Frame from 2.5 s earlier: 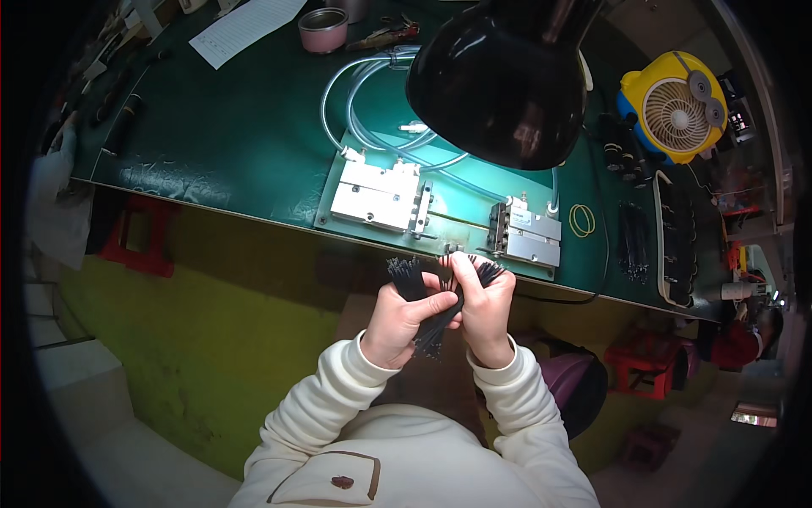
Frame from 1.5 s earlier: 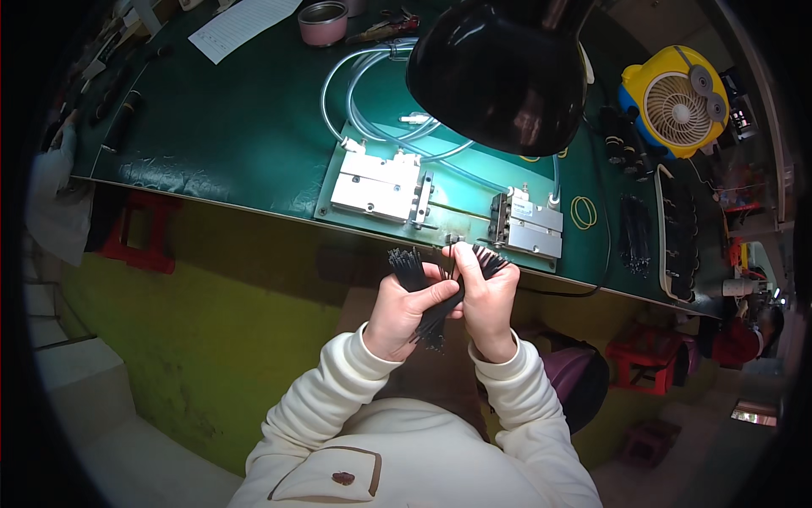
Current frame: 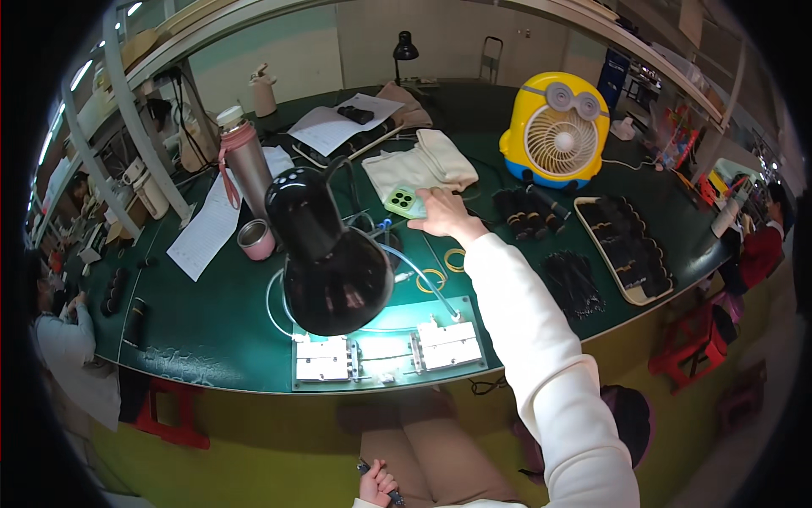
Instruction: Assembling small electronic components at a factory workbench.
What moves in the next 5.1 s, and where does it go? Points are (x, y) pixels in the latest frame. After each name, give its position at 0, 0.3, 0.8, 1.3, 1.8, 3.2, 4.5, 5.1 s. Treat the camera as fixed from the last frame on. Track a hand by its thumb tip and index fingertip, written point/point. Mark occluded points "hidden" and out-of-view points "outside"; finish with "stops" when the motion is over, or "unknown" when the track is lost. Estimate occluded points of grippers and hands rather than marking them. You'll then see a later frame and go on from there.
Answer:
bundle of short black wires: (379, 483) (379, 483) (382, 482) (381, 477) (408, 468) (417, 506) (451, 502) (418, 488)
smartphone in a light green case: (416, 206) (433, 205) (503, 234) (452, 204) (447, 220) (422, 253) stops
left hand: (373, 460)/(375, 475) (376, 461)/(379, 470) (380, 460)/(387, 462) (381, 457)/(388, 461) (431, 470)/(437, 469) (446, 507)/(455, 507) (457, 507)/(461, 498) (438, 487)/(441, 483)
right hand: (416, 220)/(422, 193) (425, 214)/(428, 183) (551, 223)/(477, 203) (461, 193)/(443, 186) (451, 204)/(449, 193) unknown

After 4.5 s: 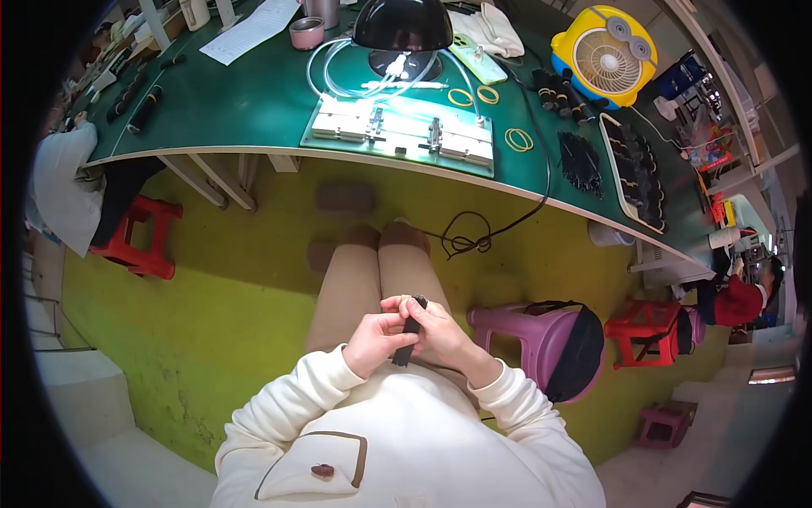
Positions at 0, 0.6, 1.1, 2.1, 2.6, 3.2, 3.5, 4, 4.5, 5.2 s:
bundle of short black wires: (410, 330) (384, 297) (390, 218) (383, 192) stops
left hand: (414, 338)/(421, 330) (402, 305)/(406, 303) (407, 226)/(409, 217) (400, 196)/(400, 192) stops
right hand: (410, 301)/(390, 309) (402, 256)/(403, 252) (404, 192)/(397, 197) (408, 162)/(396, 171) (408, 161)/(398, 173) (405, 163)/(396, 173) (408, 160)/(397, 170) (406, 159)/(398, 174) (398, 166)/(394, 172) (401, 164)/(394, 171)

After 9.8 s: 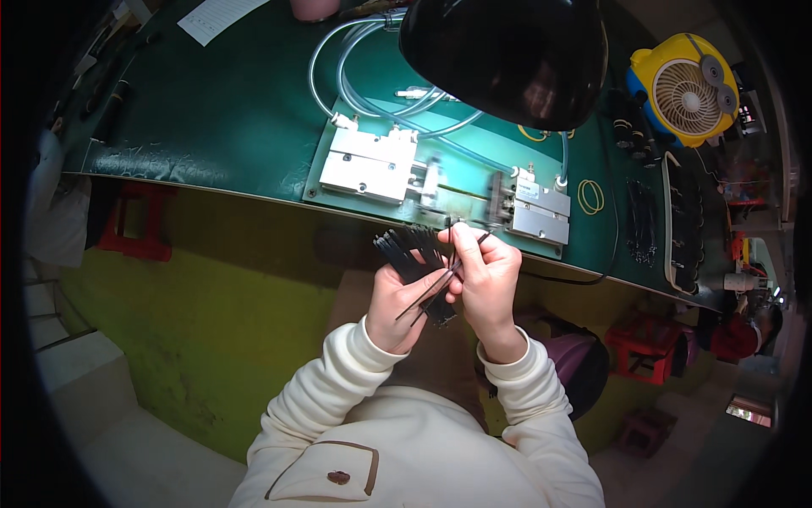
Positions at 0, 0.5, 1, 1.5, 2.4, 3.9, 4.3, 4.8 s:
right hand: (462, 227)/(442, 238) (462, 239)/(450, 254) (454, 238)/(441, 242) (461, 231)/(445, 239) (458, 231)/(444, 245) (458, 233)/(444, 244) (461, 227)/(447, 241) (456, 234)/(441, 247)

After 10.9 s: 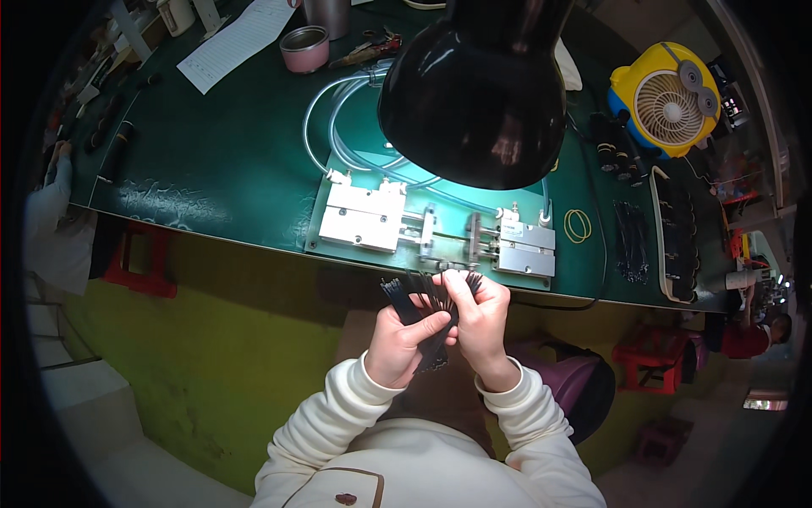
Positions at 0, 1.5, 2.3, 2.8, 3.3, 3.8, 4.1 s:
bundle of short black wires: (428, 315) (450, 383) (426, 318) (424, 317) (422, 320) (424, 317) (425, 314)
left hand: (443, 317)/(445, 306) (475, 370)/(474, 364) (442, 315)/(444, 307) (444, 315)/(445, 307) (439, 316)/(441, 308) (442, 312)/(442, 304) (444, 312)/(443, 304)
right hand: (453, 272)/(436, 285) (493, 329)/(478, 336) (449, 274)/(436, 287) (451, 271)/(438, 287) (447, 278)/(435, 289) (455, 270)/(441, 283) (455, 271)/(442, 283)

